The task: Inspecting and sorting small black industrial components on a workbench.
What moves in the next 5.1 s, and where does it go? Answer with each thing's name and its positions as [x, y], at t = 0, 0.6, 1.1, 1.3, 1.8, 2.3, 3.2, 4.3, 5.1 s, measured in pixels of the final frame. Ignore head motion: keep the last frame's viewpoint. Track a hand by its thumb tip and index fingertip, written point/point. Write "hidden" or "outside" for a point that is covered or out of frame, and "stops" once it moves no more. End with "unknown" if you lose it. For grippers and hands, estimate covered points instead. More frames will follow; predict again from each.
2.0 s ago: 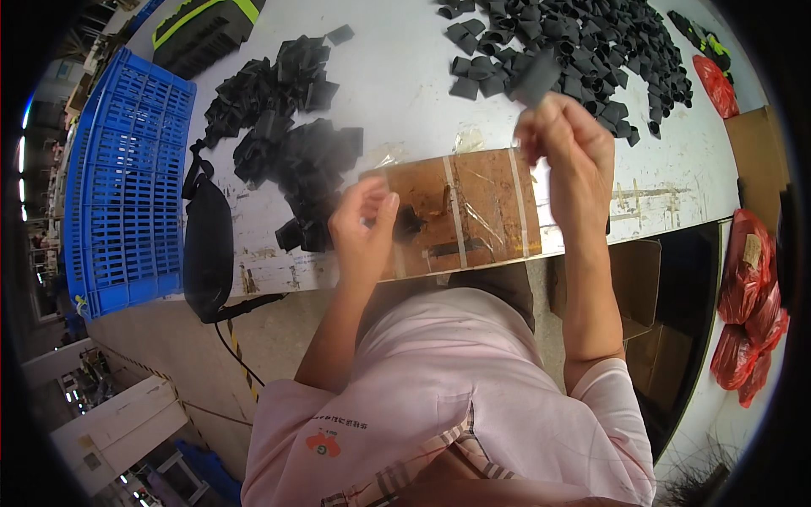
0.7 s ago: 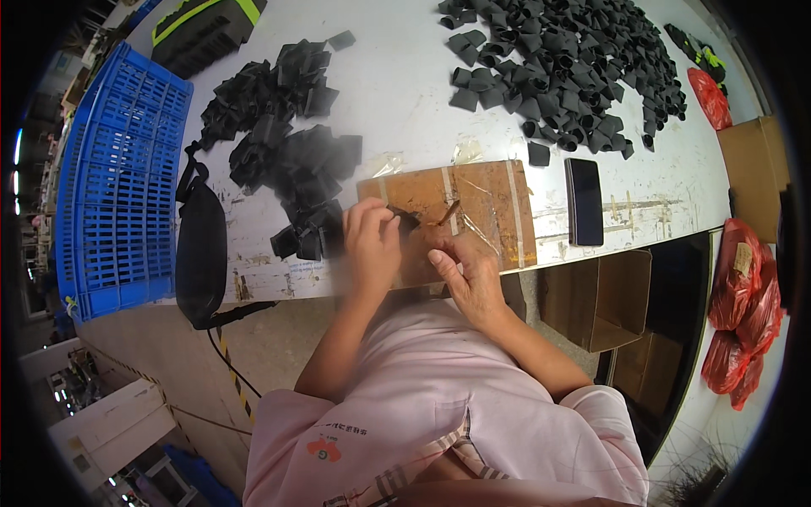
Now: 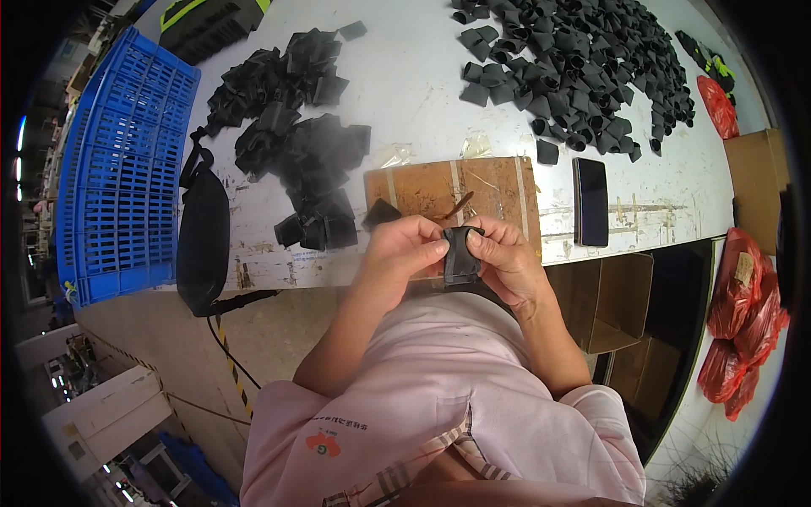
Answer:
small black fabric sleeve: [461, 255] [447, 218] [444, 223] [451, 235] [457, 212] [464, 206] [440, 200] [565, 73] hidden
small black fabric sleeve: hidden hidden hidden hidden hidden hidden hidden [410, 229] [435, 234]
left hand: [441, 243]/[443, 245] [439, 234]/[439, 232] [434, 233]/[434, 229] [429, 226]/[423, 216] [424, 215]/[429, 186] [447, 195]/[449, 158] [407, 204]/[407, 204] [420, 226]/[398, 202] [437, 265]/[443, 248]
right hand: [471, 231]/[459, 234] [458, 237]/[460, 228] [451, 232]/[453, 219] [460, 230]/[463, 219] [483, 176]/[477, 209] [476, 219]/[497, 181] [461, 208]/[469, 188] [540, 135]/[511, 146] [446, 230]/[439, 235]

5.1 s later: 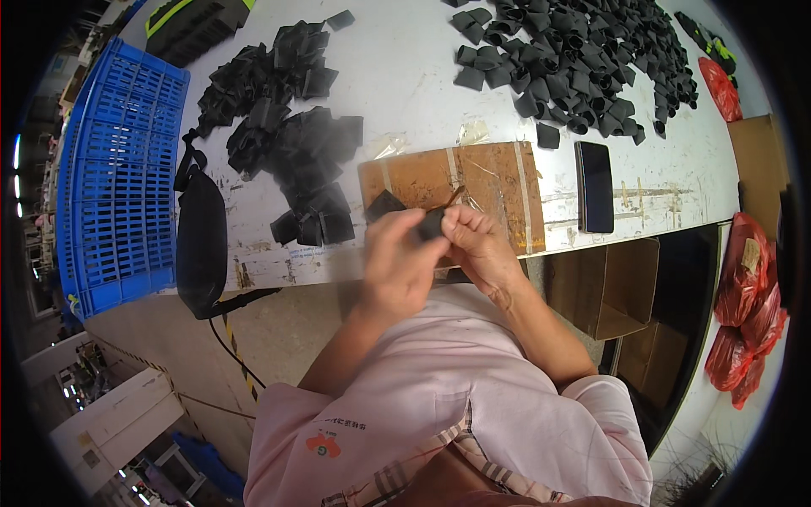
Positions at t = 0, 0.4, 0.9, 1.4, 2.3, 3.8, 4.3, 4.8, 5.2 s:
small black fabric sleeve: [432, 226] [447, 236] [439, 233] [448, 236] [443, 197] hidden hidden hidden hidden
small black fabric sleeve: [384, 209] [384, 209] [384, 209] [384, 209] hidden [386, 209] [456, 238] [447, 229] [446, 216]
left hand: [435, 258]/[440, 240] [429, 239]/[435, 229] [428, 235]/[427, 231] [421, 227]/[417, 206] [406, 185]/[410, 172] [376, 213]/[367, 201] [423, 237]/[430, 213] [440, 236]/[438, 234] [438, 228]/[432, 220]
right hand: [444, 221]/[437, 226] [457, 217]/[448, 226] [442, 238]/[449, 226] [462, 220]/[460, 243] [442, 229]/[466, 184] [527, 132]/[511, 145] [457, 218]/[448, 228] [456, 228]/[471, 217] [458, 225]/[461, 210]

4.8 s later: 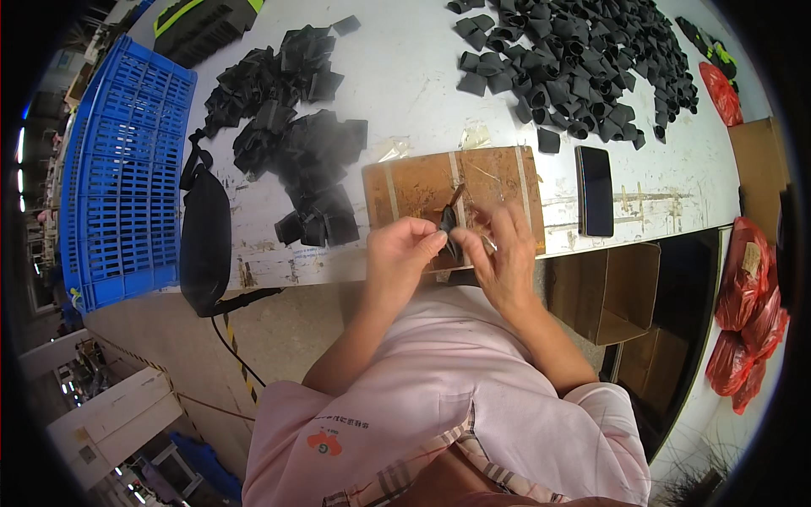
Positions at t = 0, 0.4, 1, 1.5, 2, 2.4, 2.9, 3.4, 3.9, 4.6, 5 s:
small black fabric sleeve: [449, 231] [447, 218] [451, 193] [455, 199] [462, 198] [440, 195] [573, 45] hidden hidden hidden hidden
bunch of black fabric sleeves: [328, 222] [328, 222] [328, 222] [328, 222] [328, 222] [328, 222] [328, 222] [314, 211] [357, 208] [389, 211] [382, 204]
left hand: [442, 237]/[439, 235] [439, 229]/[434, 222] [423, 190]/[427, 164] [426, 194]/[433, 174] [443, 189]/[446, 173] [406, 194]/[410, 183] [410, 201]/[400, 187] [327, 206]/[318, 188] [376, 209]/[379, 188] [411, 184]/[406, 180] [414, 219]/[416, 217]
right hand: [457, 229]/[472, 219] [459, 227]/[462, 212] [472, 152]/[469, 189] [465, 171]/[465, 203] [448, 218]/[473, 176] [457, 205]/[468, 197] [565, 91]/[537, 90] [478, 199]/[472, 216] [471, 207]/[473, 230] [470, 223]/[473, 238] [455, 242]/[453, 212]

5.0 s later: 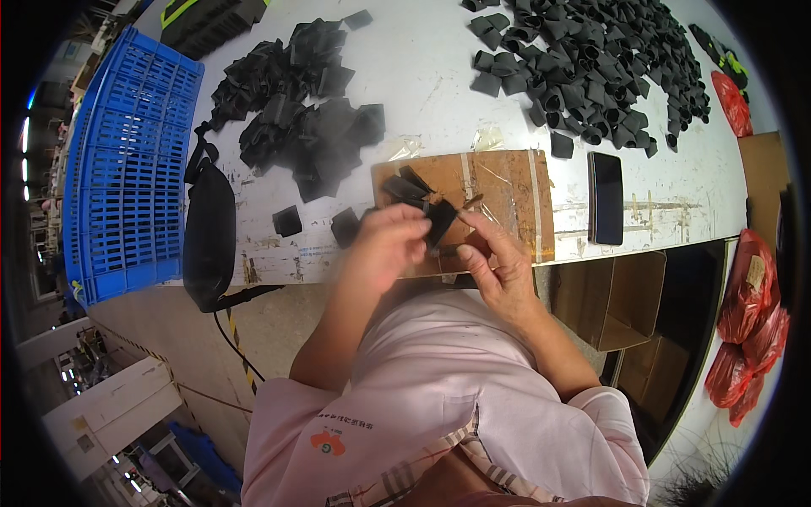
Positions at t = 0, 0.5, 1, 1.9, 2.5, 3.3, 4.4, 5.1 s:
small black fabric sleeve: [438, 221] [475, 242] [472, 231] [459, 220] [456, 217] [461, 225] [495, 223] [467, 221]
left hand: [423, 222]/[425, 220] [447, 249]/[455, 242] [455, 246]/[453, 248] [452, 237]/[451, 218] [447, 233]/[442, 209] [448, 227]/[448, 225] [457, 209]/[464, 188] [426, 194]/[437, 184]
right hand: [465, 247]/[464, 217] [488, 238]/[481, 246] [478, 240]/[490, 227] [466, 235]/[471, 221] [459, 234]/[468, 213] [464, 233]/[474, 227] [515, 186]/[508, 222] [494, 194]/[488, 218]

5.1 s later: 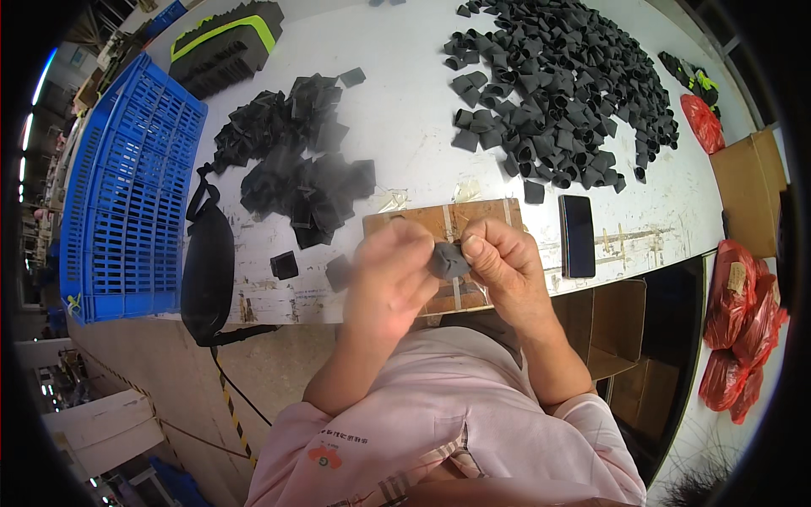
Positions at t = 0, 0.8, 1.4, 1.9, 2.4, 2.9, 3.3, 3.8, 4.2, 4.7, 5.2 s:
small black fabric sleeve: [449, 260] [450, 247] [432, 248] [450, 246] [458, 241] hidden hidden hidden hidden hidden hidden
small black fabric sleeve: [284, 266] [284, 266] [284, 266] [284, 266] [284, 266] [306, 270] [325, 273] [456, 289] [453, 290] [451, 292] [460, 292]
left hand: [414, 239]/[423, 230] [435, 241]/[431, 210] [400, 236]/[402, 229] [428, 237]/[437, 230] [445, 242]/[450, 233] [308, 251]/[285, 242] [338, 255]/[336, 257] [419, 266]/[442, 260] [440, 283]/[444, 276] [431, 282]/[435, 281] [460, 278]/[458, 279]
right hand: [469, 236]/[465, 257] [463, 227]/[464, 236] [446, 259]/[461, 238] [451, 263]/[466, 248] [461, 252]/[469, 245] [543, 150]/[521, 162] [430, 297]/[434, 286] [468, 275]/[462, 252] [456, 280]/[459, 251] [457, 279]/[457, 252] [477, 273]/[478, 270]

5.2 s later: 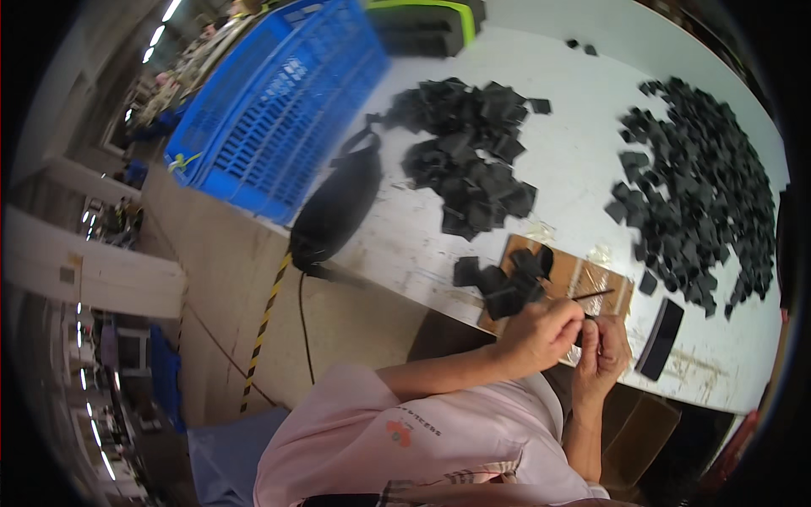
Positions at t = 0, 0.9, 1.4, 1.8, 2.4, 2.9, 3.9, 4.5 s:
small black fabric sleeve: [584, 330] [582, 305] [576, 302] [584, 316] [608, 291] [605, 291] [609, 288] [614, 286]
left hand: [575, 321]/[574, 321] [561, 311]/[562, 310] [547, 302]/[550, 294] [554, 306]/[560, 297] [568, 281]/[578, 265] [573, 278]/[579, 264] [561, 270]/[566, 270] [578, 282]/[587, 263]
right hand: [589, 323]/[590, 322] [570, 331]/[573, 310] [562, 315]/[572, 303] [578, 318]/[577, 314] [604, 279]/[590, 302] [594, 278]/[581, 294] [583, 292]/[597, 286] [585, 300]/[600, 286]

